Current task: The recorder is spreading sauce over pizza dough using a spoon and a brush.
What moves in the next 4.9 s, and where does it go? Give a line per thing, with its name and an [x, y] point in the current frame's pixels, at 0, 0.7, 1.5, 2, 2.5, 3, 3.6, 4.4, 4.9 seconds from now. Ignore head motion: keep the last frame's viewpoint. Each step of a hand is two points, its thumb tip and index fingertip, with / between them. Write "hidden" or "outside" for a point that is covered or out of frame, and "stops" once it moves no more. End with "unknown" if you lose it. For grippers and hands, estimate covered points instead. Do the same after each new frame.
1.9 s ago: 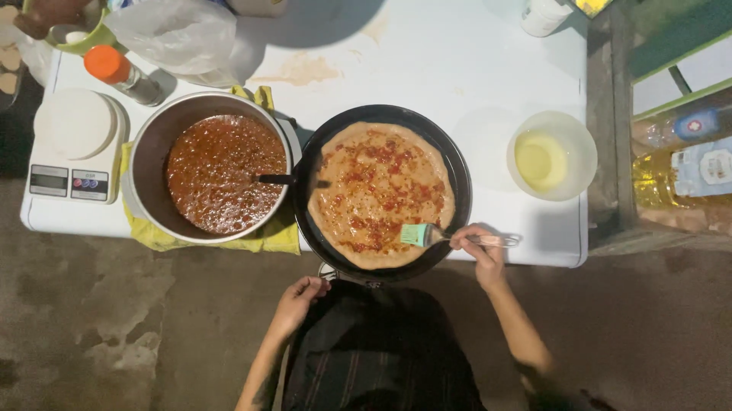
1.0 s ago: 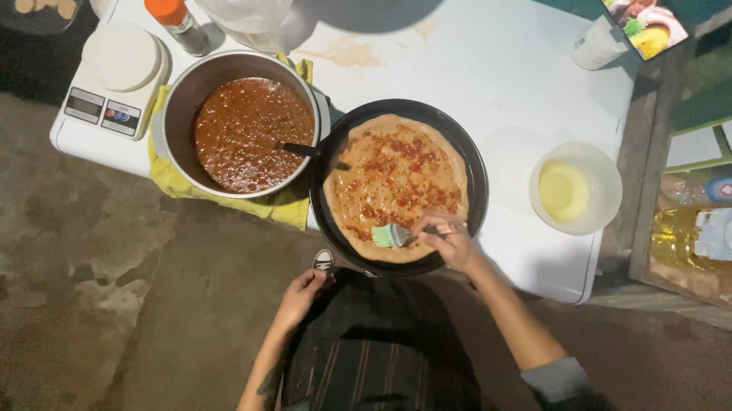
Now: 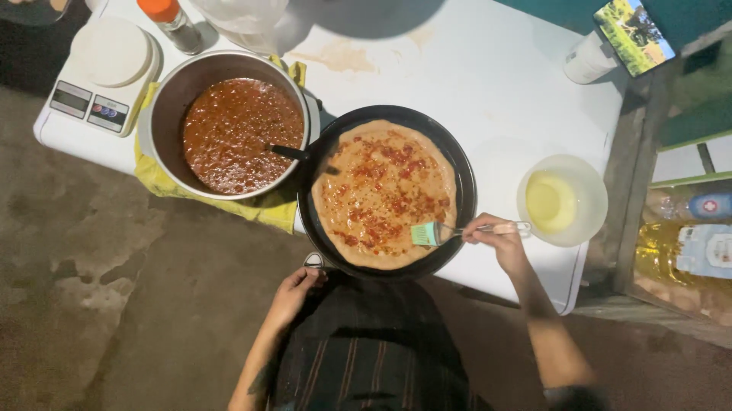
green silicone brush with clear handle: [467, 232] [468, 244] [406, 273] [429, 262] [406, 258] [434, 259] [470, 195] [364, 177] [238, 196]
left hand: [315, 274]/[322, 278] [307, 261]/[315, 265] [287, 248]/[294, 255] [286, 247]/[294, 255] [291, 250]/[297, 257] [294, 252]/[302, 259] [301, 256]/[309, 263] [284, 250]/[293, 256] [245, 184]/[269, 186]
right hand: [477, 233]/[470, 232] [473, 246]/[474, 243] [402, 277]/[406, 275] [420, 264]/[425, 261] [403, 262]/[407, 257] [447, 265]/[441, 260] [478, 200]/[471, 195] [362, 182]/[363, 171] [242, 218]/[236, 201]

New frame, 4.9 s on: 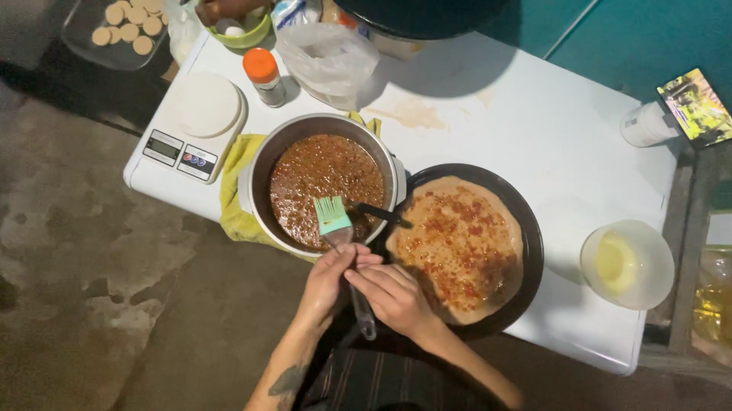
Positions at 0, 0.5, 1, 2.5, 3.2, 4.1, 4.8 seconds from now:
green silicone brush with clear handle: [348, 263] [284, 254] [261, 250] [298, 253] [289, 261] [432, 232] [471, 186]
metal spoon with black handle: [368, 210] [379, 183] [325, 186] [444, 232] [389, 182] [379, 173] [379, 173]
left hand: [348, 248]/[368, 249] [287, 240]/[304, 245] [262, 237]/[280, 243] [303, 239]/[318, 249] [291, 249]/[310, 255] [377, 258]/[396, 267] [347, 294]/[355, 296]
right hand: [357, 287]/[357, 271] [381, 192]/[377, 176] [320, 189]/[318, 179] [453, 244]/[458, 233] [402, 192]/[404, 180] [431, 234]/[426, 231] [485, 172]/[469, 182]

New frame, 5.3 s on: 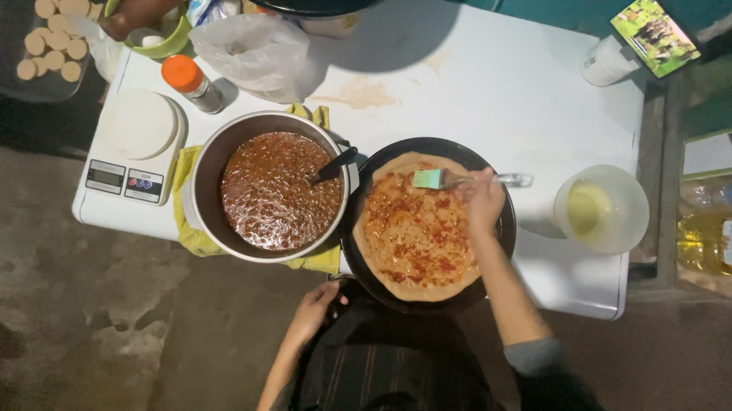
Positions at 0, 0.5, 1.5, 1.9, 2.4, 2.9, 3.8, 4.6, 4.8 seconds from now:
green silicone brush with clear handle: [470, 179] [431, 270] [395, 252] [401, 258] [400, 277] [398, 279] [396, 274] [420, 281] [430, 283]
right hand: [489, 170]/[467, 179] [438, 268]/[433, 268] [396, 258]/[395, 252] [401, 263]/[399, 257] [397, 283]/[398, 274] [394, 288]/[399, 278] [394, 281]/[396, 272] [420, 286]/[417, 279] [437, 288]/[428, 282]

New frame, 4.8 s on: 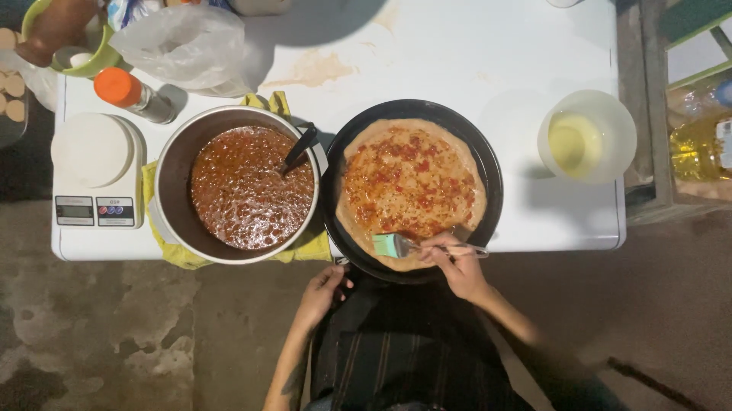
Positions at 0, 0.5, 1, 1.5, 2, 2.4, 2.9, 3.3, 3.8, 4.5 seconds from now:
green silicone brush with clear handle: [428, 248] [449, 241] [433, 208] [439, 177] [433, 151] [461, 207] [349, 201] [300, 188] [281, 201] [281, 201]
black pan with sauced pizza dough: [413, 192] [413, 192] [413, 192] [413, 192] [413, 192] [413, 192] [413, 192] [413, 192] [406, 182] [445, 196]
left hand: [339, 267]/[349, 269] [341, 271]/[351, 272] [341, 270]/[351, 271] [333, 269]/[345, 269] [336, 266]/[347, 267] [338, 261]/[348, 263] [336, 259]/[346, 262] [324, 258]/[336, 259] [340, 240]/[330, 222] [366, 273]/[319, 236]
right hand: [433, 250]/[424, 246] [454, 241]/[444, 239] [441, 198]/[431, 205] [446, 171]/[438, 172] [440, 147]/[433, 151] [464, 208]/[457, 206] [371, 205]/[356, 198] [302, 191]/[312, 181] [470, 164]/[476, 152] [562, 128]/[562, 110]

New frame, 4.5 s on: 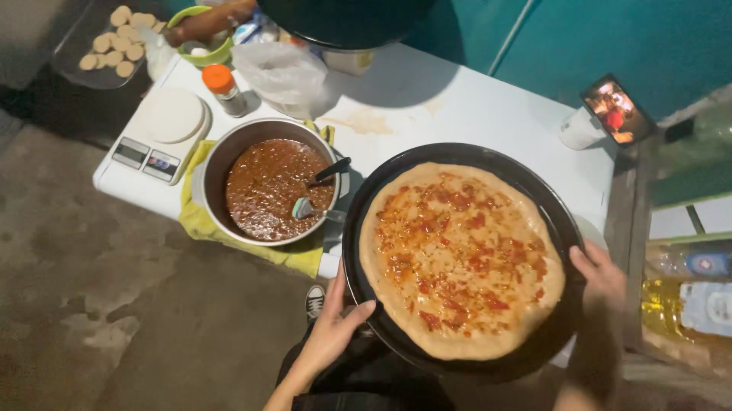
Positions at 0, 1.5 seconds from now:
black pan with sauced pizza dough: [463, 260] [86, 237]
left hand: [371, 305]/[343, 258] [112, 377]/[80, 365]
right hand: [576, 253]/[580, 239] [174, 110]/[152, 123]

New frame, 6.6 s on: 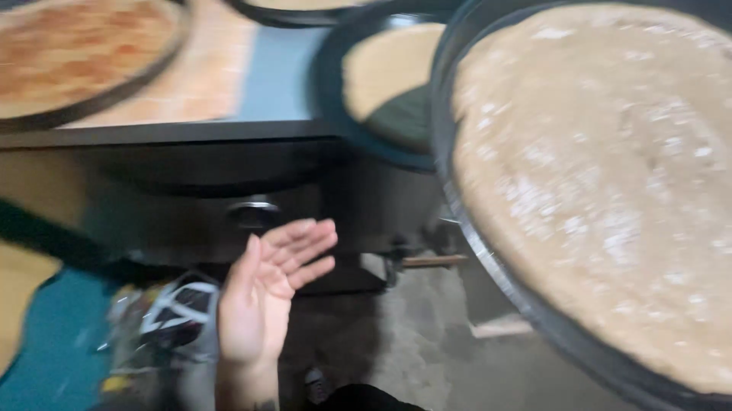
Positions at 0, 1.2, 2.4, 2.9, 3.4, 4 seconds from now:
metal spoon with black handle: hidden outside outside outside outside [673, 181]
black pan with plain pizza dough: [612, 194] outside outside outside stops
left hand: [253, 241]/[313, 223] outside outside outside/[731, 281] [648, 290]/[625, 286] [657, 284]/[634, 277]
right hand: outside/[731, 309] outside outside outside [725, 155]/[701, 152] [668, 198]/[648, 193]

